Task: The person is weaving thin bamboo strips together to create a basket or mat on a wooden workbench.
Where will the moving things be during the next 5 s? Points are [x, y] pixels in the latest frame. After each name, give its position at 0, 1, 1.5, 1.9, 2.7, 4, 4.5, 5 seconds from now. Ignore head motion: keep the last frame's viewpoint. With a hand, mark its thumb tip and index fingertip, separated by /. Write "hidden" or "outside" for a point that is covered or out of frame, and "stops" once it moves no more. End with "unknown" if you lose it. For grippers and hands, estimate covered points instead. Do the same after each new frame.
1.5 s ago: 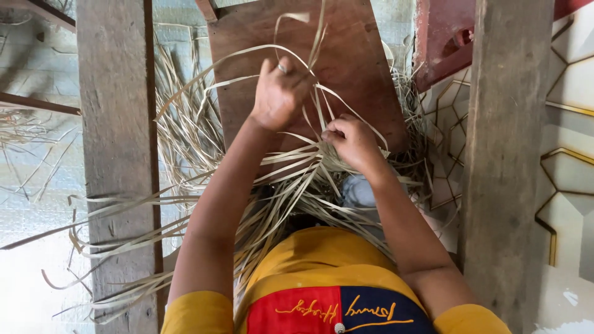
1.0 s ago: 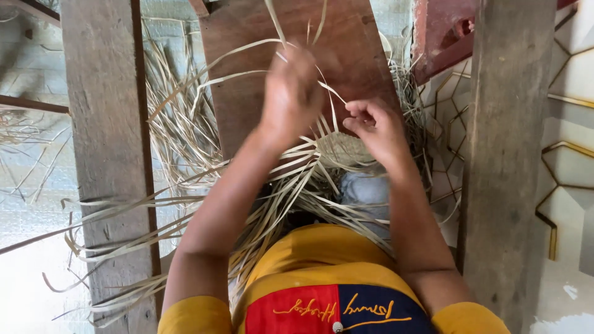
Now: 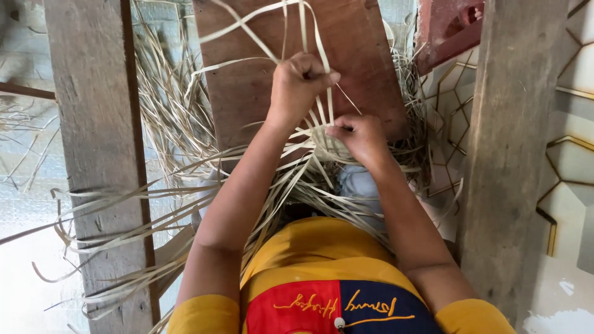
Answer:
woven bamboo piece with loose strips: [332, 144] [334, 143] [334, 146] [335, 140] [342, 141] [348, 137] [340, 132] [340, 138]
left hand: [337, 78]/[324, 80] [328, 118]/[324, 115] [324, 124]/[318, 130] [201, 80]/[192, 82] [331, 122]/[314, 132] [331, 121]/[327, 120] [326, 107]/[325, 101] [247, 21]/[245, 23]
right hand: [326, 130]/[330, 127] [332, 129]/[330, 121] [335, 123]/[331, 125] [342, 117]/[340, 118] [344, 121]/[342, 114] [327, 98]/[329, 95] [329, 116]/[330, 107] [326, 116]/[330, 122]

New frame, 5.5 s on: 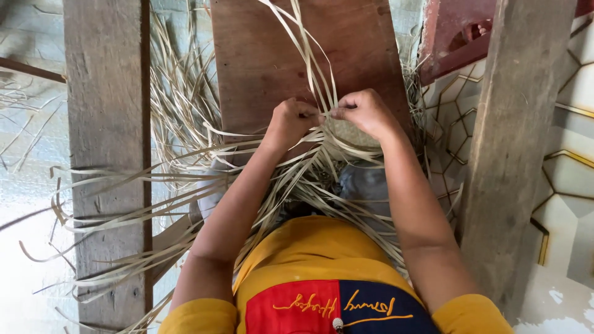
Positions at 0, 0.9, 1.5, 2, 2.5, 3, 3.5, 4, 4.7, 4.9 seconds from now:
woven bamboo piece with loose strips: [349, 136] [353, 138] [351, 133] [354, 133] [355, 141] [340, 144] [351, 142] [343, 143] [348, 144] [349, 145]
left hand: [324, 119]/[321, 112] [317, 124]/[316, 111] [325, 120]/[331, 117] [328, 121]/[332, 120] [334, 119]/[338, 119] [335, 122]/[339, 119] [333, 121]/[338, 115] [331, 127]/[337, 117] [331, 131]/[335, 126] [332, 128]/[335, 129]
right hand: [331, 114]/[335, 114] [329, 121]/[347, 121] [317, 113]/[329, 107] [319, 97]/[332, 93] [328, 114]/[331, 109] [333, 143]/[338, 140] [355, 130]/[359, 125] [341, 136]/[342, 145] [335, 127]/[340, 130] [333, 121]/[338, 125]

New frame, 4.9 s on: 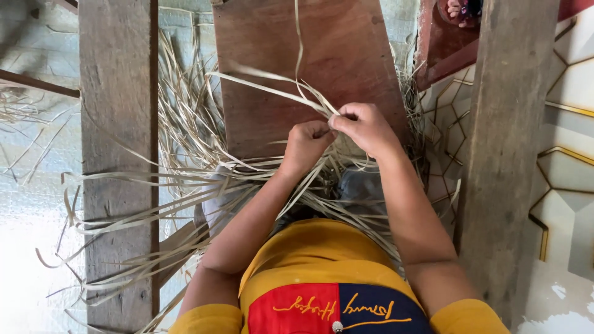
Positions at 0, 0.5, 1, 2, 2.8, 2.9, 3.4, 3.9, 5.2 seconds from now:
woven bamboo piece with loose strips: [347, 146] [349, 142] [341, 144] [346, 146] [346, 142] [347, 142] [342, 142] [351, 146] [346, 132]
left hand: [330, 131]/[333, 132] [329, 126]/[326, 121] [328, 125]/[329, 125] [332, 126]/[324, 131] [329, 123]/[328, 122] [330, 124]/[329, 123] [332, 116]/[331, 113] [330, 126]/[330, 125] [333, 110]/[328, 111]
right hand: [330, 123]/[335, 127] [326, 110]/[328, 105] [335, 149]/[334, 145] [337, 123]/[344, 118] [337, 114]/[340, 111] [340, 117]/[338, 110] [342, 128]/[350, 127] [355, 134]/[359, 126] [323, 155]/[344, 140]

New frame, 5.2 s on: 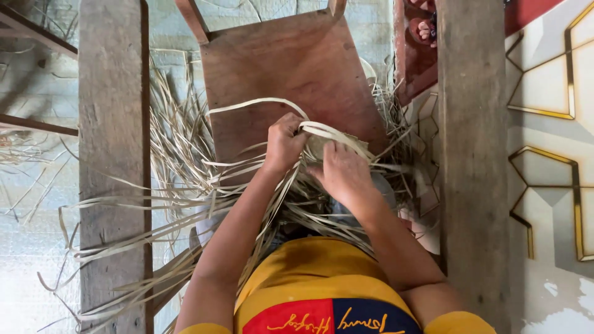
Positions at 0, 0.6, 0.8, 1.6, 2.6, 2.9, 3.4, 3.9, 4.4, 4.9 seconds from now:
woven bamboo piece with loose strips: [327, 148] [331, 151] [337, 156] [335, 161] [343, 160] [343, 160] [343, 160] [343, 160] [336, 165] [333, 162]
left hand: [314, 128]/[309, 130] [227, 41]/[228, 40] [282, 140]/[295, 128] [233, 157]/[232, 157] [283, 125]/[279, 114] [216, 114]/[193, 110] [216, 119]/[203, 111] [248, 128]/[236, 110] [338, 140]/[335, 139] [335, 124]/[327, 125]
right hand: [307, 171]/[325, 156] [328, 181]/[334, 176] [332, 141]/[334, 131] [324, 148]/[330, 142] [391, 116]/[394, 115] [379, 112]/[380, 104] [378, 109]/[384, 101] [360, 127]/[356, 119] [328, 151]/[328, 147] [331, 144]/[332, 143]

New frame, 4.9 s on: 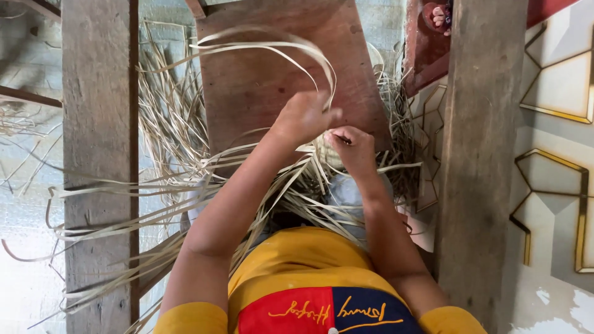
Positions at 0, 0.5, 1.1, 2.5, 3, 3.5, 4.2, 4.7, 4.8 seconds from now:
left hand: [334, 114]/[325, 114] [323, 135]/[325, 135] [322, 131]/[320, 132] [327, 136]/[321, 134] [325, 134]/[320, 134] [322, 130]/[319, 130] [312, 120]/[305, 120] [266, 20]/[260, 25] outside/[229, 4]
right hand: [329, 135]/[331, 133] [325, 142]/[328, 137] [326, 138]/[325, 135] [330, 134]/[328, 132] [330, 134]/[329, 131] [324, 135]/[324, 133] [327, 75]/[337, 81] [312, 123]/[314, 128] [310, 125]/[312, 127]

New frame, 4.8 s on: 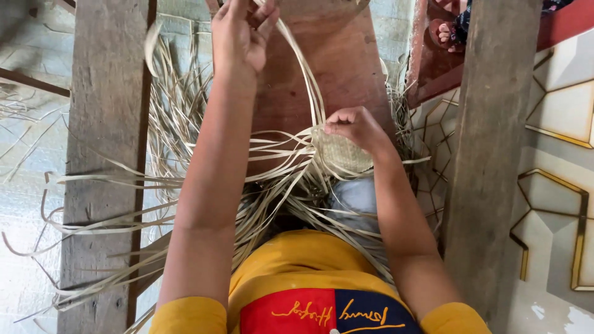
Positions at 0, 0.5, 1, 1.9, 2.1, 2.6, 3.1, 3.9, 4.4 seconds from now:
left hand: outside/[256, 4] [313, 130]/[313, 126] [308, 135]/[306, 128] [316, 133]/[317, 131] [317, 134]/[319, 131] [319, 134]/[321, 131] [315, 135]/[316, 131] [333, 146]/[333, 139] [327, 138]/[328, 133]
right hand: [324, 130]/[325, 133] [321, 125]/[321, 124] [322, 125]/[324, 126] [327, 132]/[329, 130] [326, 132]/[328, 131] [326, 139]/[324, 134] [312, 124]/[312, 121] [313, 107]/[316, 100] [328, 124]/[330, 118]

